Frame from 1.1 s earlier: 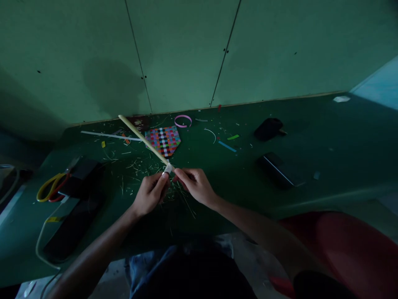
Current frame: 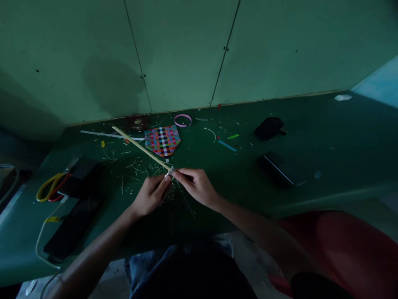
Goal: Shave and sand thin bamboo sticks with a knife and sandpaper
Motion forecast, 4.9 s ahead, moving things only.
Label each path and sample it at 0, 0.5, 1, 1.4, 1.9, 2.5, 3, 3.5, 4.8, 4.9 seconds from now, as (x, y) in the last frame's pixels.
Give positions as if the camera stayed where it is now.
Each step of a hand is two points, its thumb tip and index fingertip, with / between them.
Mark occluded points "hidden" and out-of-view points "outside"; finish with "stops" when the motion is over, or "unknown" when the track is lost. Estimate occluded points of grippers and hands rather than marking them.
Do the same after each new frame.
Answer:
thin bamboo stick: (160, 162) (166, 160) (159, 163) (159, 164) (162, 165) (160, 166) (160, 167) (161, 167) (173, 170) (173, 177)
utility knife: (169, 174) (152, 164) (168, 173) (168, 173) (169, 173) (170, 174) (171, 174) (170, 173) (146, 168) (145, 167)
left hand: (170, 177)/(168, 193) (154, 166)/(157, 179) (169, 174)/(166, 192) (169, 175)/(165, 191) (171, 175)/(167, 191) (170, 176)/(168, 194) (171, 176)/(169, 193) (171, 176)/(168, 192) (161, 169)/(158, 168) (159, 167)/(155, 169)
right hand: (174, 174)/(167, 176) (175, 171)/(174, 177) (174, 175)/(167, 179) (174, 176)/(170, 181) (174, 175)/(172, 180) (173, 175)/(175, 181) (174, 175)/(176, 185) (173, 175)/(181, 185) (183, 176)/(186, 185) (177, 180)/(174, 189)

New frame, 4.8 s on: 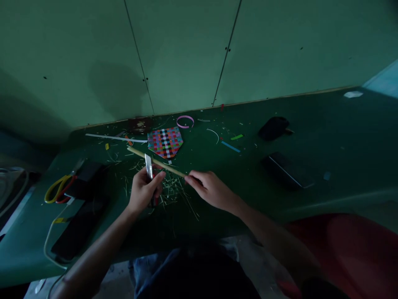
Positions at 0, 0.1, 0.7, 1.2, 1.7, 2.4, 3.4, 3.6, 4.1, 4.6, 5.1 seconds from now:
thin bamboo stick: (176, 172) (176, 180) (175, 174) (169, 168) (166, 167) (166, 166) (165, 168) (166, 168) (164, 168) (169, 171) (166, 170)
utility knife: (149, 170) (148, 170) (161, 173) (172, 178) (173, 178) (174, 179) (174, 179) (174, 179) (173, 178) (163, 172) (175, 179)
left hand: (164, 172)/(161, 170) (162, 169)/(158, 171) (162, 170)/(168, 179) (173, 178)/(175, 191) (174, 178)/(173, 194) (174, 180)/(174, 196) (174, 179)/(173, 199) (175, 180)/(174, 197) (173, 179)/(172, 196) (164, 173)/(165, 190) (175, 180)/(173, 198)
right hand: (186, 179)/(189, 187) (180, 183)/(177, 191) (175, 179)/(174, 174) (175, 178)/(168, 174) (175, 179)/(168, 178) (177, 178)/(182, 188) (176, 179)/(178, 186) (177, 177)/(179, 186) (176, 178)/(181, 186) (178, 178)/(178, 184) (177, 180)/(173, 184)

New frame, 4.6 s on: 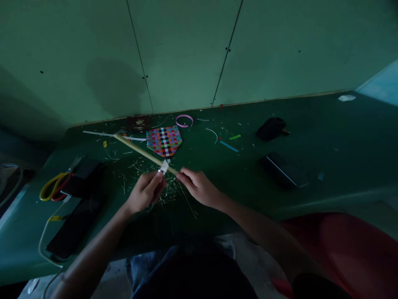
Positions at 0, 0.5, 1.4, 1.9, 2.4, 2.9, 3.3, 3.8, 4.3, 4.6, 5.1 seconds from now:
thin bamboo stick: (168, 169) (165, 168) (166, 169) (176, 168) (172, 170) (170, 169) (170, 169) (170, 169) (176, 171) (178, 171) (185, 173)
utility knife: (162, 170) (173, 177) (173, 175) (141, 159) (175, 179) (175, 177) (174, 177) (172, 176) (168, 173) stops
left hand: (163, 171)/(164, 188) (174, 178)/(171, 196) (172, 178)/(169, 195) (142, 159)/(147, 173) (177, 180)/(176, 196) (175, 178)/(173, 197) (175, 178)/(172, 195) (172, 176)/(170, 192) (167, 175)/(166, 191) stops
right hand: (176, 176)/(177, 182) (176, 178)/(172, 182) (176, 177)/(180, 184) (182, 175)/(186, 181) (181, 178)/(177, 179) (178, 178)/(176, 181) (179, 177)/(179, 183) (177, 177)/(190, 185) (180, 176)/(191, 183) (182, 175)/(193, 182) (189, 176)/(199, 183)

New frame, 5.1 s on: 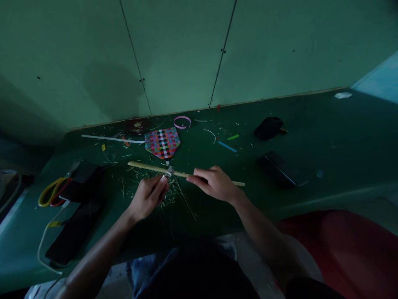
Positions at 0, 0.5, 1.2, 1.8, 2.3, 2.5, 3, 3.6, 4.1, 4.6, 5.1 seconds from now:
thin bamboo stick: (183, 175) (200, 179) (190, 169) (166, 172) (166, 172) (166, 171) (166, 170) (176, 175) (170, 174) stops
utility knife: (167, 175) (166, 172) (164, 174) (169, 177) (170, 177) (169, 177) (169, 177) (151, 166) (173, 180) stops
left hand: (167, 178)/(166, 192) (164, 175)/(164, 190) (165, 175)/(167, 187) (171, 178)/(171, 192) (170, 178)/(171, 196) (170, 177)/(169, 197) (169, 178)/(168, 197) (153, 169)/(155, 185) (174, 181)/(173, 200) (174, 181)/(171, 201) (171, 179)/(169, 197)
right hand: (187, 178)/(198, 185) (202, 181)/(211, 188) (192, 173)/(188, 176) (171, 178)/(169, 186) (171, 180)/(164, 179) (172, 179)/(170, 185) (171, 178)/(179, 187) (178, 179)/(187, 188) (177, 181)/(174, 184) (175, 181)/(175, 185) (176, 179)/(186, 188)

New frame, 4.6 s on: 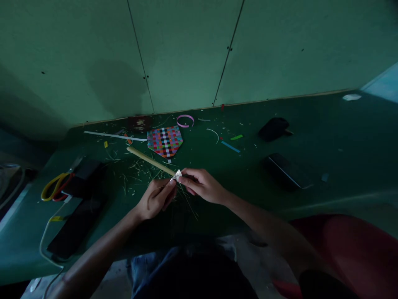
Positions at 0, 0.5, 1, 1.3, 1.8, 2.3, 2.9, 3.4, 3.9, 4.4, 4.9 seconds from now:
thin bamboo stick: (172, 173) (171, 172) (178, 174) (172, 171) (181, 173) (177, 168) (170, 169) (169, 168) stops
utility knife: (175, 179) (174, 177) (170, 175) (176, 178) (173, 176) (164, 171) (175, 179) stops
left hand: (175, 180)/(173, 200) (173, 178)/(171, 195) (169, 175)/(169, 193) (176, 179)/(175, 196) (172, 176)/(173, 191) (166, 169)/(169, 186) (176, 178)/(175, 196) (176, 178)/(173, 198) (176, 178)/(175, 195) (175, 178)/(174, 197) (176, 179)/(179, 193)
right hand: (177, 179)/(177, 184) (178, 178)/(188, 187) (180, 178)/(180, 184) (181, 178)/(182, 188) (180, 179)/(172, 175) (180, 177)/(175, 175) (178, 182)/(171, 172) (178, 179)/(173, 173) stops

